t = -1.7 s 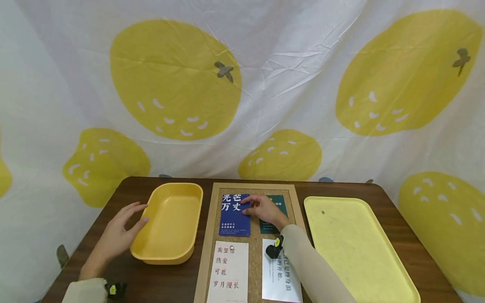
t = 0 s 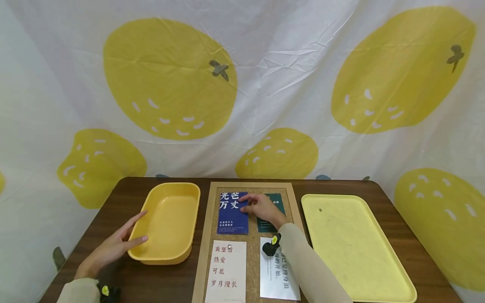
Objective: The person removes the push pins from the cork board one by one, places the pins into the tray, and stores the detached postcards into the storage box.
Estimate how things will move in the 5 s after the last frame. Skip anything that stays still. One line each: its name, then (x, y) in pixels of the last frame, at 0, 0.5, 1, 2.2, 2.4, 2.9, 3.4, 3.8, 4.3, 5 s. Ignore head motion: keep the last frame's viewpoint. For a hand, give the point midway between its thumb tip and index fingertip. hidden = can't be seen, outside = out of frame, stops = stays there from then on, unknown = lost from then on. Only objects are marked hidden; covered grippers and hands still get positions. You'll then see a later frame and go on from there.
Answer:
blue postcard with white Chinese characters: (233, 213) (233, 213) (232, 213) (229, 206) (227, 204) (214, 202) (202, 202) (192, 205) (177, 211) (174, 218)
right hand: (243, 202) (242, 203) (241, 203) (238, 195) (235, 193) (225, 189) (213, 189) (203, 193) (189, 199) (185, 205)

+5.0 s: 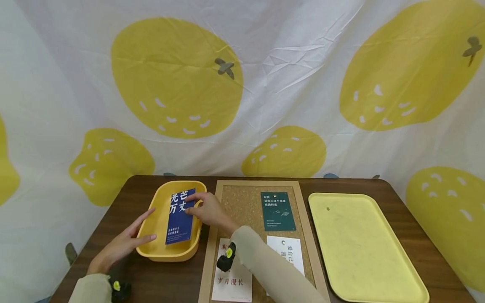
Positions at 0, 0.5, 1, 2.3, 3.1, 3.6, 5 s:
blue postcard with white Chinese characters: (180, 216) (178, 218) (176, 222) (174, 220) (174, 221) stops

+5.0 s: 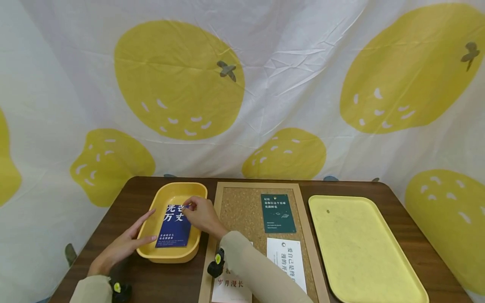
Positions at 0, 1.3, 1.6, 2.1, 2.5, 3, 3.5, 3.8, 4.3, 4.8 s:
right hand: (190, 205) (204, 193) (215, 189) (235, 188) (248, 189) (264, 187) (279, 190) (279, 193) stops

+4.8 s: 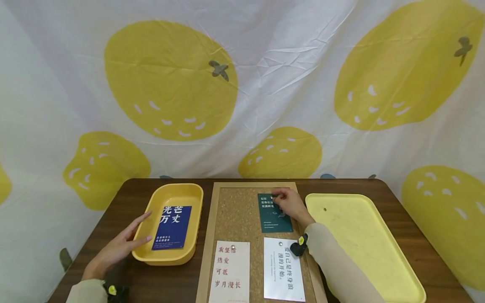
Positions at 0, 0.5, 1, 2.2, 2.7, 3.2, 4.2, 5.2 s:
left hand: (160, 219) (158, 211) (183, 206) (259, 219) (270, 224) (277, 230) unknown

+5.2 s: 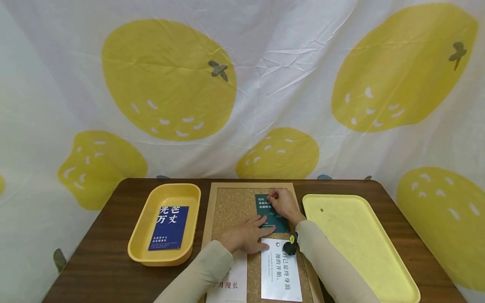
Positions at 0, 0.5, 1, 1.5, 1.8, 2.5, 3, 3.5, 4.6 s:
small metal push pin: (268, 198) (268, 198) (267, 197) (267, 198) (267, 197) (270, 195) (271, 194) (272, 195) (282, 196)
right hand: (269, 196) (270, 196) (270, 196) (270, 196) (270, 196) (272, 195) (272, 194) (273, 194) (283, 193)

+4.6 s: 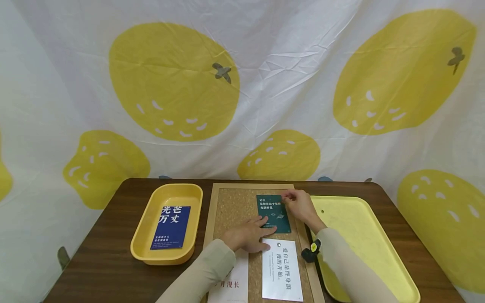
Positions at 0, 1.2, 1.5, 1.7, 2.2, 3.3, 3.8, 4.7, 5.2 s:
small metal push pin: (283, 197) (310, 201) (316, 202) (319, 204) (328, 209) (330, 216) stops
right hand: (284, 194) (309, 199) (315, 200) (318, 201) (326, 205) (328, 212) stops

